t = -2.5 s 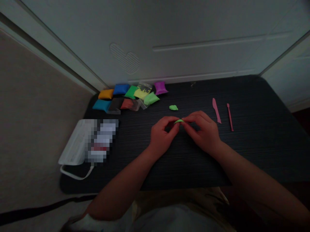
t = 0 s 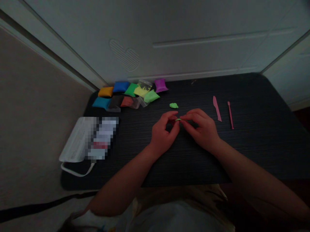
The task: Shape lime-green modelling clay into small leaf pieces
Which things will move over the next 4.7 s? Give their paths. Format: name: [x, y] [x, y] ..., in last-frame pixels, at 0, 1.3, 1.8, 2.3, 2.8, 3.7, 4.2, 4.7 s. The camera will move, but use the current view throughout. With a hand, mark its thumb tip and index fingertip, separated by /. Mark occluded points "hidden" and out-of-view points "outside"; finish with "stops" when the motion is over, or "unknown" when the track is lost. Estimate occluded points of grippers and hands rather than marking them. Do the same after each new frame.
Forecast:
left hand: [178, 124]/[178, 114] [177, 122]/[177, 120] [178, 122]/[179, 119] [179, 123]/[178, 121] [181, 124]/[179, 123] [180, 125]/[179, 125] stops

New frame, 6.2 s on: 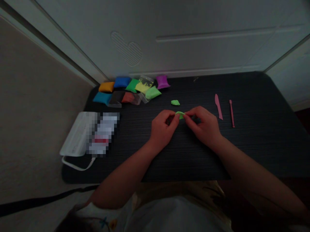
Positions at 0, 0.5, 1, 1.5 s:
left hand: [179, 116]/[178, 117] [176, 112]/[177, 112] [184, 119]/[183, 120] [184, 120]/[184, 126]
right hand: [187, 117]/[185, 117] [188, 115]/[185, 111] [187, 115]/[186, 115] [188, 116]/[184, 114]

